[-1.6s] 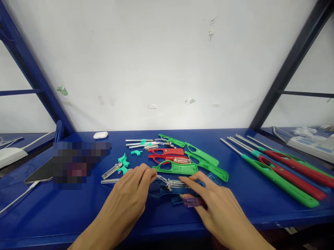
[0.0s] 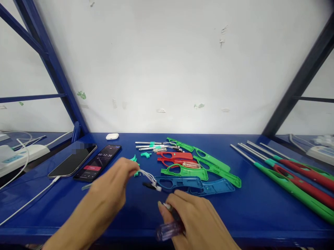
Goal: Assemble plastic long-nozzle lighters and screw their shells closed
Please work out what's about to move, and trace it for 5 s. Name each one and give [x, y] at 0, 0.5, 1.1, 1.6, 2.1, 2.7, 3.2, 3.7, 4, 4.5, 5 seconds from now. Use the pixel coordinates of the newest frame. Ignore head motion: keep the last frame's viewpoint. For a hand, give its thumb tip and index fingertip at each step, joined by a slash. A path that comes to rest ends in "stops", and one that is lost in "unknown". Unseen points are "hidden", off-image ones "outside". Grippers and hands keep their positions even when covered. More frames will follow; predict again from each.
purple-handled screwdriver: [170, 231] [189, 208] [186, 215] [167, 203] [162, 142] [208, 184] [206, 193] [203, 203] [201, 210] [223, 163] [215, 169]
metal nozzle tube with wires: [115, 178] [149, 140] [153, 141] stops
clear gas tank: [171, 209] [184, 197] hidden hidden [144, 155] stops
blue lighter shell half: [177, 183] [177, 183] [177, 183] [177, 183] [177, 183] [174, 176] [180, 163] [180, 167] stops
blue lighter shell half: [215, 187] [215, 187] [215, 187] [215, 187] [215, 187] [201, 177] [192, 171] stops
green long-nozzle lighter: [292, 192] [292, 192] [292, 192] [292, 192] [292, 192] [292, 192] [252, 196] [209, 201] [182, 205] [164, 200] [164, 200]
left hand: [128, 169]/[137, 172] [170, 146]/[171, 138] [172, 207]/[183, 211] [140, 182]/[142, 190] [122, 173]/[131, 169] [145, 189]/[150, 182] [207, 202]/[198, 172] [201, 202]/[213, 184] [180, 209]/[184, 190] [167, 203]/[173, 188] [167, 204]/[172, 191]
right hand: [165, 207]/[166, 218] [183, 201]/[180, 205] [164, 233]/[177, 224] [156, 215]/[164, 207] [152, 147]/[170, 155] [200, 182]/[198, 181] unknown

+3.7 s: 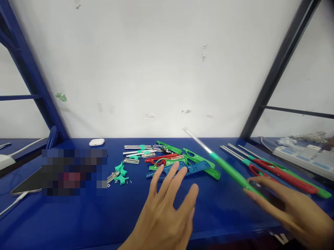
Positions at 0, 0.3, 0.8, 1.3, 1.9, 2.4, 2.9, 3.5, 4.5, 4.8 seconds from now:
purple-handled screwdriver: [189, 207] [187, 214] [205, 167] [198, 173] [192, 174] [190, 176] [191, 173] [186, 179] [186, 175] [186, 181]
green long-nozzle lighter: [191, 204] [166, 211] [146, 207] [146, 207] [143, 208] [139, 207] [143, 208] [144, 208] [137, 219] [137, 219]
left hand: [186, 206]/[197, 187] [166, 216]/[171, 195] [154, 211]/[160, 195] [154, 212]/[160, 197] [155, 214]/[160, 197] [152, 210]/[156, 194] stops

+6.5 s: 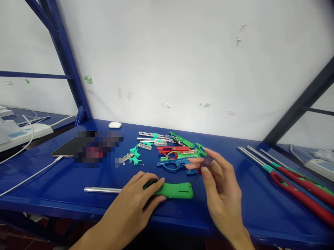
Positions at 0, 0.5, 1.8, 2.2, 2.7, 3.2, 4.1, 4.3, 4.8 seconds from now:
purple-handled screwdriver: [205, 165] [203, 166] [211, 168] [209, 187] [219, 195] [210, 194] [194, 192] [196, 192] [201, 192]
left hand: [162, 193]/[167, 180] [162, 194]/[167, 180] [163, 194]/[168, 181] [162, 193]/[167, 181] [163, 196]/[168, 182] [165, 199]/[168, 185] [154, 196]/[161, 173] [145, 188]/[159, 177] [147, 193]/[152, 198]
right hand: [202, 170]/[205, 151] [196, 171]/[204, 152] [206, 173]/[215, 159] [190, 175]/[206, 196] [190, 183]/[191, 191] [189, 174]/[188, 175] [170, 201]/[172, 188] [176, 196]/[177, 197] [175, 199]/[184, 205]

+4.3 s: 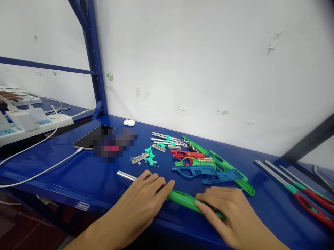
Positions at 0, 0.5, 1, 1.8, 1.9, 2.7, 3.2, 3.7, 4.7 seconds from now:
purple-handled screwdriver: [217, 204] [224, 205] [221, 208] [217, 212] [220, 216] [223, 207] [219, 197] [231, 203] [229, 202]
green long-nozzle lighter: [180, 198] [183, 203] [187, 199] [183, 197] [184, 197] [183, 196] [184, 191] [184, 192] [187, 191]
clear gas tank: hidden hidden hidden hidden hidden [201, 203] [204, 208] [204, 208] [211, 188]
teal plastic trigger: hidden hidden hidden hidden hidden hidden [177, 194] [179, 192] [179, 185]
left hand: [163, 192]/[177, 182] [169, 197]/[172, 204] [157, 194]/[171, 188] [161, 195]/[178, 190] [158, 196]/[179, 192] [167, 194]/[178, 189] [164, 192]/[179, 176] [168, 191]/[175, 184] [166, 182]/[168, 184]
right hand: [197, 205]/[193, 205] [198, 208]/[202, 215] [198, 210]/[202, 198] [190, 208]/[191, 197] [192, 209]/[192, 197] [203, 196]/[194, 194] [199, 186]/[196, 191] [202, 190]/[202, 194] [210, 188]/[205, 186]

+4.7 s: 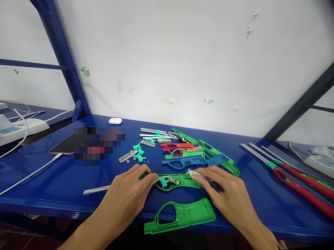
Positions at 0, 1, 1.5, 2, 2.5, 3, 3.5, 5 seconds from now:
purple-handled screwdriver: [216, 186] [177, 164] [189, 174] [201, 183] [201, 185] [202, 186] [202, 187] [222, 182]
green long-nozzle lighter: [176, 182] [173, 179] [173, 179] [178, 181] [179, 178] [180, 178] [178, 177] [196, 171]
clear gas tank: [199, 176] [166, 160] [152, 156] stops
metal nozzle tube with wires: [117, 187] [134, 172] [134, 172] [131, 173] [134, 172] [134, 172] [140, 172] [131, 172]
teal plastic trigger: [164, 182] [164, 182] [164, 182] [164, 182] [164, 182] [168, 174] [150, 147] hidden
left hand: [155, 177]/[158, 178] [146, 155]/[147, 161] [145, 165]/[149, 166] [160, 173]/[168, 177] [154, 168]/[166, 169] [157, 171]/[163, 172] [148, 156]/[152, 153] [153, 167]/[157, 164]
right hand: [198, 176]/[194, 174] [160, 161]/[161, 161] [150, 149]/[156, 151] [181, 185]/[180, 180] [181, 184]/[179, 182] [183, 182]/[179, 179] [183, 182]/[178, 179] [203, 175]/[197, 171]

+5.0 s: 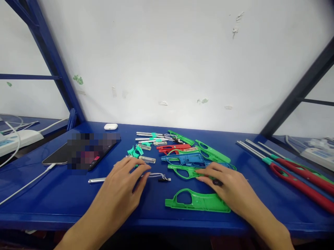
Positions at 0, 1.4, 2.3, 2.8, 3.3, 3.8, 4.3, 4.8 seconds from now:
purple-handled screwdriver: [218, 182] [315, 186] [274, 187] [259, 199] [252, 199] [244, 199] [217, 194] [223, 187]
green long-nozzle lighter: [192, 172] [208, 162] [201, 164] stops
red long-nozzle lighter: [296, 184] [297, 179] [239, 176] [175, 197] [174, 208] [174, 208] [174, 204] [176, 210]
green lighter shell cover: [199, 201] [210, 173] [204, 177] stops
metal nozzle tube with wires: [125, 178] [153, 139] stops
left hand: [147, 172]/[152, 168] [211, 193]/[206, 177] unknown
right hand: [199, 176]/[194, 172] [284, 177]/[297, 182] [223, 194]/[228, 184] [282, 174]/[240, 205] [300, 161]/[281, 210] [257, 159]/[252, 210] [226, 199]/[218, 192] [222, 174]/[223, 175]

